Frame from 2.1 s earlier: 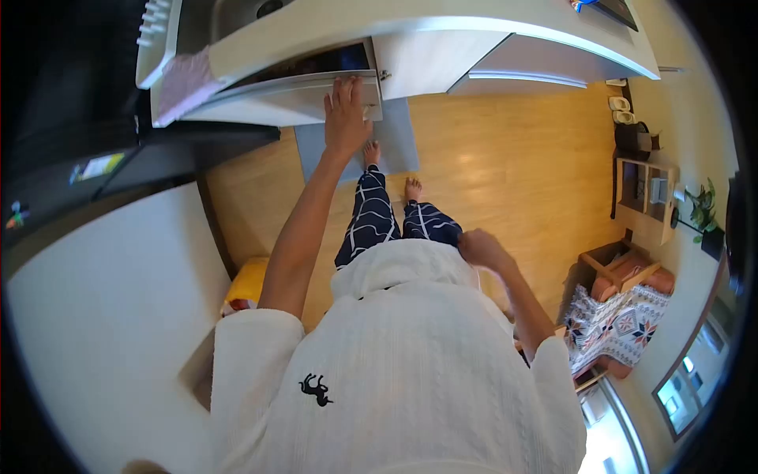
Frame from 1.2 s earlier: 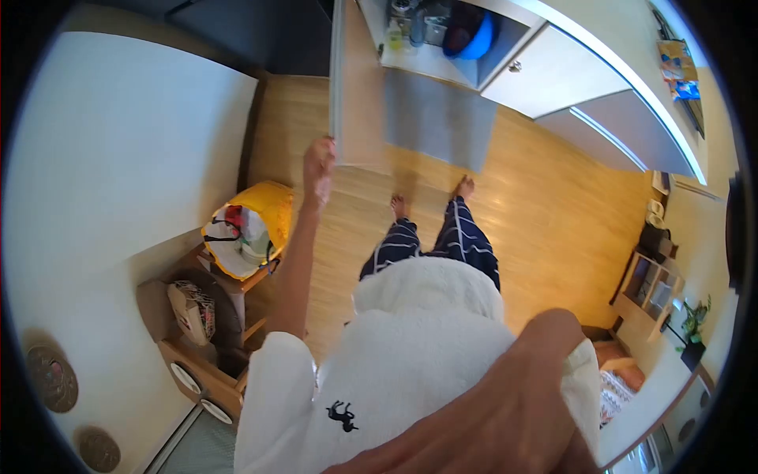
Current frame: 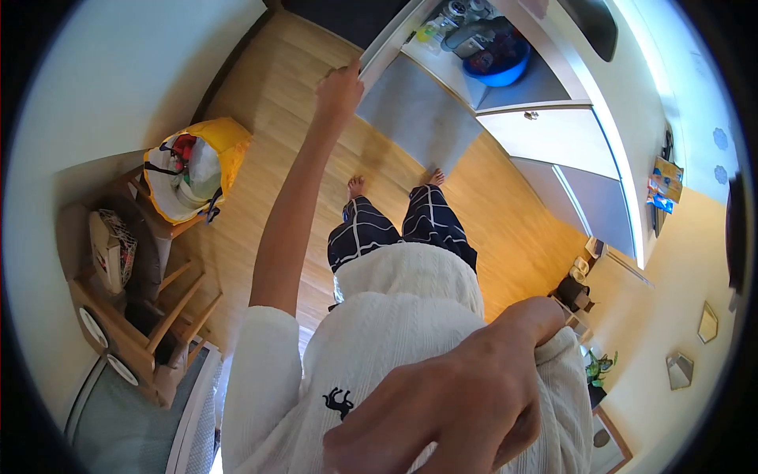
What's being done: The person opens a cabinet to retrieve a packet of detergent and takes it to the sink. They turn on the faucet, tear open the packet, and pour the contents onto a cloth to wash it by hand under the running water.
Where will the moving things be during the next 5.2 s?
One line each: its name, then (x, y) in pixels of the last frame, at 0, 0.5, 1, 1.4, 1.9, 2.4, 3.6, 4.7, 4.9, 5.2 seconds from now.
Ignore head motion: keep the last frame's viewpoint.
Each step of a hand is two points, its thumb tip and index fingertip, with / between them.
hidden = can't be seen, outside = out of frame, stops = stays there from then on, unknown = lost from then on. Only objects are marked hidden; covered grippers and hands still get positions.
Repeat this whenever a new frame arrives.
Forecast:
light wood cabinet door: (385, 50) (383, 43) (331, 35) (318, 34) (319, 36) (315, 36) stops
large pink Surf twin detergent packet: hidden hidden hidden hidden (506, 46) (502, 55) (466, 70) (425, 94) stops
left hand: (357, 81)/(354, 72) (405, 20)/(396, 10) outside outside outside outside (450, 79)/(448, 76) (422, 100)/(417, 96) (423, 97)/(419, 95) (418, 101)/(413, 98)
right hand: outside (488, 88)/(481, 83) (506, 38)/(512, 34) (510, 35)/(515, 35) (511, 42)/(521, 42) (513, 46)/(517, 48) (476, 76)/(476, 70) (483, 53)/(488, 52) (490, 48)/(497, 45) (506, 43)/(513, 43)

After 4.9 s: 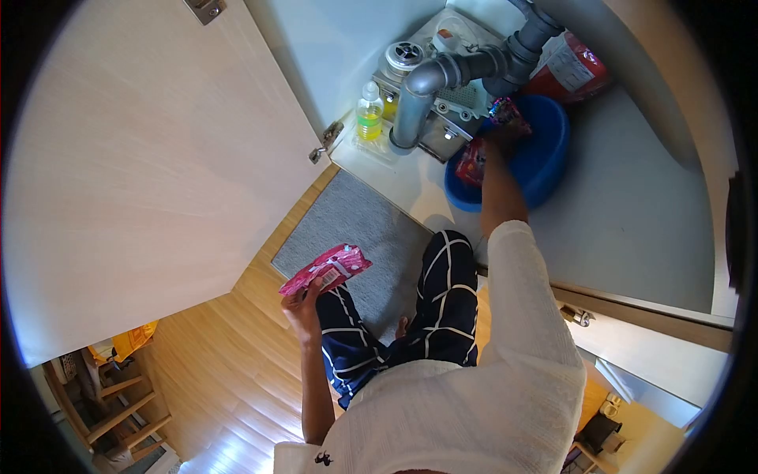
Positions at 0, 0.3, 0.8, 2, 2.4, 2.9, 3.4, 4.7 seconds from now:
large pink Surf twin detergent packet: (326, 270) (317, 274) (316, 275) (310, 272) (310, 273) (303, 276) stops
dark pink sachet strip: (509, 115) (503, 110) hidden (492, 123) (497, 126) (507, 121) (515, 124) (514, 134)
left hand: (318, 279)/(311, 272) (310, 285)/(302, 278) (308, 284)/(301, 277) (303, 284)/(296, 277) (302, 285)/(296, 278) (296, 286)/(290, 278) (292, 288)/(287, 281) (290, 285)/(286, 278)
right hand: (485, 133)/(497, 125) (511, 119)/(523, 116) (494, 113)/(498, 104) (500, 111)/(487, 116) (492, 124)/(483, 122) (489, 135)/(492, 132) (490, 136)/(499, 132) (522, 118)/(523, 118)

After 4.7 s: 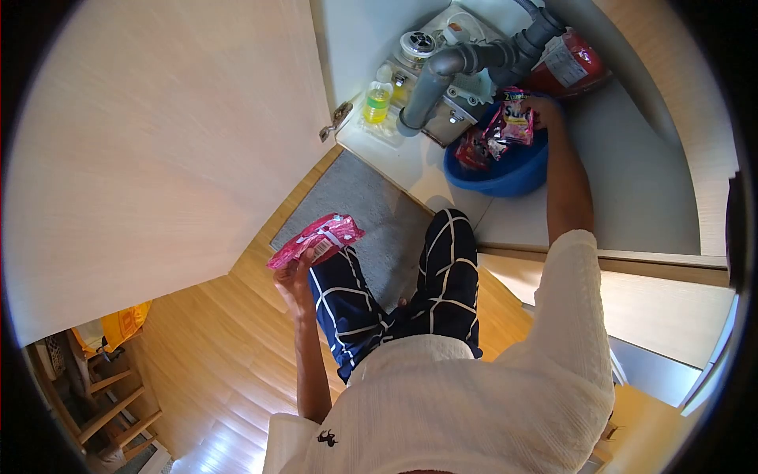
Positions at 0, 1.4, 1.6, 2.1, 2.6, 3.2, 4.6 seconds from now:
large pink Surf twin detergent packet: (316, 242) (318, 249) (322, 252) (311, 256) (312, 255) (309, 255) (315, 247)
dark pink sachet strip: (512, 122) (511, 148) (511, 148) (501, 144) (514, 142) (504, 128) (495, 143)
small dark pink sachet: hidden (509, 112) (496, 121) (496, 121) (496, 121) hidden (510, 121)
left hand: (308, 252)/(303, 245) (311, 259)/(305, 253) (314, 261)/(308, 257) (303, 263)/(298, 260) (305, 265)/(298, 261) (303, 266)/(298, 261) (309, 259)/(302, 253)
right hand: (520, 108)/(521, 108) (514, 112)/(523, 108) (521, 112)/(528, 109) (510, 140)/(517, 123) (490, 147)/(501, 133) (509, 128)/(501, 122) (514, 93)/(517, 96)

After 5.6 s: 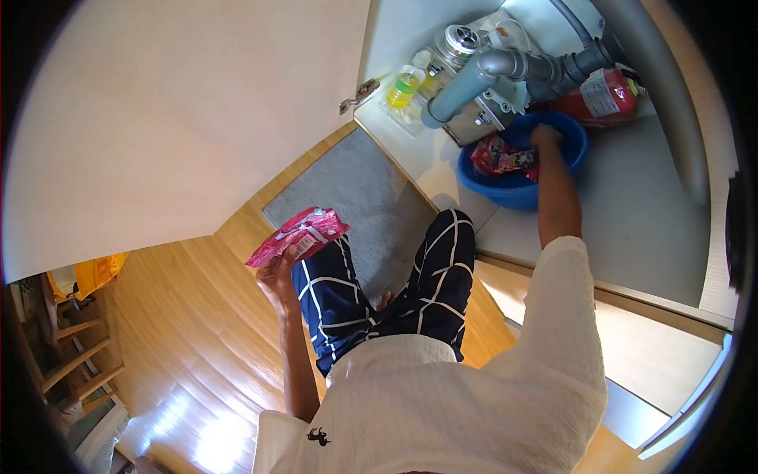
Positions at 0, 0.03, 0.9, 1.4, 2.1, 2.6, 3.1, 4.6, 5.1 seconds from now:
right hand: (535, 137)/(538, 134) (534, 138)/(537, 133) (486, 140)/(491, 134) (497, 141)/(502, 147) (489, 137)/(494, 137) (503, 155)/(506, 154) (503, 146)/(508, 142) (503, 158)/(511, 155) (498, 153)/(505, 151)

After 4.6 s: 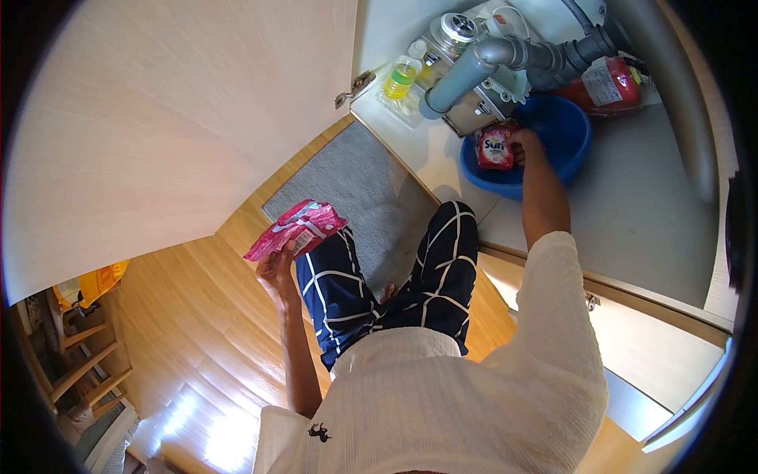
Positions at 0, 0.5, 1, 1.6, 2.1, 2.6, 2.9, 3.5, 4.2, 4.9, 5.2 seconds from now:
large pink Surf twin detergent packet: (297, 230) (299, 229) (297, 231) (313, 198) (328, 212) (357, 193) (360, 170) (351, 199) (590, 117) (541, 169) (490, 190)
small red Surf packet: (495, 147) (493, 146) (495, 141) (507, 152) (507, 152) (507, 152) (499, 142) (490, 143) (508, 138) stops
left hand: (291, 244)/(283, 235) (292, 244)/(284, 236) (290, 245)/(283, 237) (313, 229)/(307, 218) (342, 236)/(329, 214) (339, 214)/(331, 210) (337, 195)/(332, 200) (331, 221)/(325, 217) (490, 147)/(487, 141) (507, 136)/(503, 121) (484, 195)/(465, 159)
right hand: (504, 147)/(512, 144) (498, 141)/(506, 140) (500, 135)/(506, 136) (484, 147)/(478, 149) (361, 226)/(353, 222) (375, 218)/(367, 207) (506, 133)/(515, 137) (502, 129)/(515, 128) (594, 122)/(597, 134) (554, 177)/(557, 180) (523, 198)/(512, 194)

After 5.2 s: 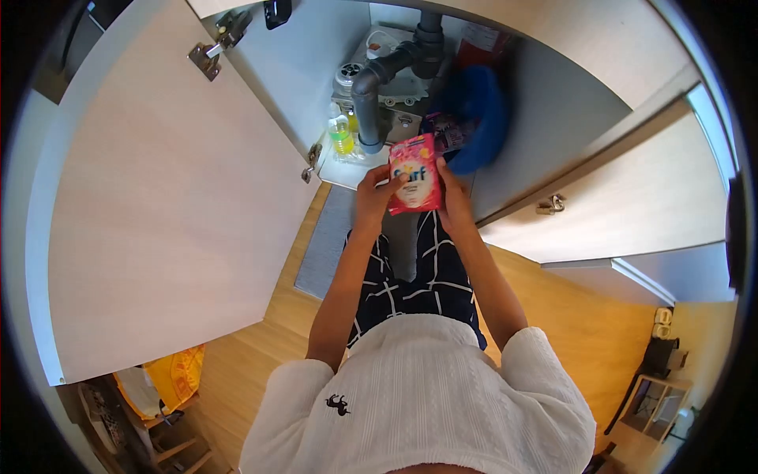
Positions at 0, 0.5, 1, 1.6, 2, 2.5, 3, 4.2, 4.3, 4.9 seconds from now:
large pink Surf twin detergent packet: (413, 174) (411, 188) (421, 152) (419, 132) (405, 134) (394, 177) (393, 237) (386, 234) (386, 231) (395, 242)
left hand: (409, 180)/(390, 165) (400, 181)/(409, 181) (420, 145)/(425, 144) (415, 136)/(420, 119) (396, 149)/(400, 123) (374, 153)/(373, 170) (384, 221)/(394, 210) (404, 216)/(404, 220) (407, 211)/(406, 217) (411, 225)/(405, 229)
right hand: (438, 163)/(431, 166) (431, 193)/(424, 186) (437, 159)/(430, 156) (438, 141)/(433, 136) (437, 119)/(438, 119) (442, 187)/(441, 180) (439, 252)/(422, 236) (411, 216)/(412, 222) (412, 214)/(412, 219) (409, 237)/(411, 239)

